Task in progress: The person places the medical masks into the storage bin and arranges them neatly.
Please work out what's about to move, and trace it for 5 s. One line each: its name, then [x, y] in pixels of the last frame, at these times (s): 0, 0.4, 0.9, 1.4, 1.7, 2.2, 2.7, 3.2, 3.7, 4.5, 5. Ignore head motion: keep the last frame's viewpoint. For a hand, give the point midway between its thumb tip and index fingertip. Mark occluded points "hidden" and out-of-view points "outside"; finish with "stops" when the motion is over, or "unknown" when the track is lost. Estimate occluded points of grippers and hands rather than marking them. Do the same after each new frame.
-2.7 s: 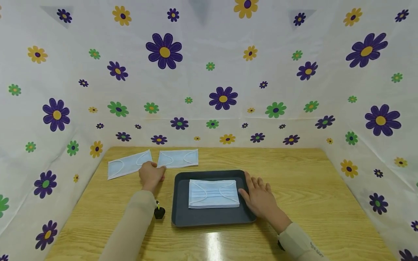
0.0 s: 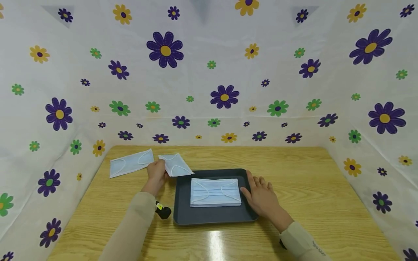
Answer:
light blue medical mask: [176, 165] [180, 164] [182, 168] [189, 171] [196, 175] [201, 181] [209, 187] [215, 190] stops
left hand: [169, 162] [172, 161] [177, 160] [186, 161] [194, 162] [202, 166] [213, 172] [221, 175] stops

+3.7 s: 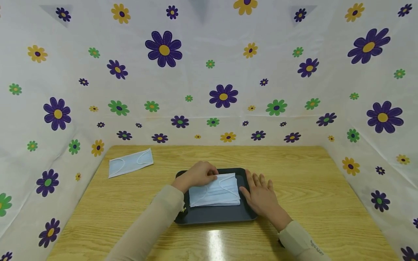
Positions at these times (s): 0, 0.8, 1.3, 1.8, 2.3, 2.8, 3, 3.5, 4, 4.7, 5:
left hand: [219, 175] [220, 174] [220, 175] [220, 176] [219, 176] [212, 169] [205, 165] [178, 155] [157, 159] [149, 164] [150, 168]

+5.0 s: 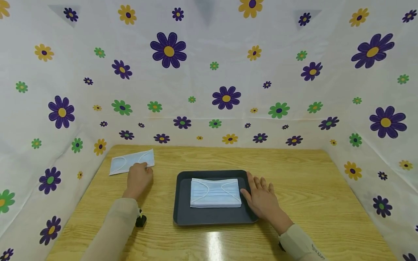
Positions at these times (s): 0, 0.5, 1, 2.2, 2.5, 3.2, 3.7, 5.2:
light blue medical mask: [132, 162] [135, 161] [134, 160] [147, 162] [148, 162] [155, 176] [155, 175] [154, 171]
left hand: [151, 168] [149, 171] [149, 166] [147, 176] [146, 174] [141, 175] [138, 175] [138, 169]

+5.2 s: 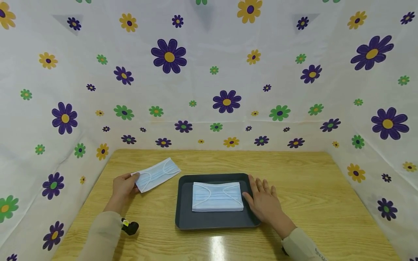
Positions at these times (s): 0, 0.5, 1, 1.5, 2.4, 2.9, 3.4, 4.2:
light blue medical mask: [156, 175] [154, 175] [151, 172] [155, 168] [175, 171] [187, 176] [199, 181] [209, 189]
left hand: [139, 173] [140, 173] [139, 170] [141, 166] [161, 165] [173, 168] [185, 171] [196, 178]

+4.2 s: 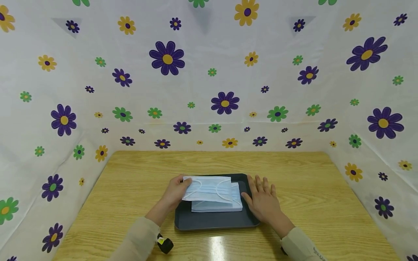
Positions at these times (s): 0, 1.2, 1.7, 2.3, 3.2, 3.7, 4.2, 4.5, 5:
light blue medical mask: [208, 189] [215, 194] stops

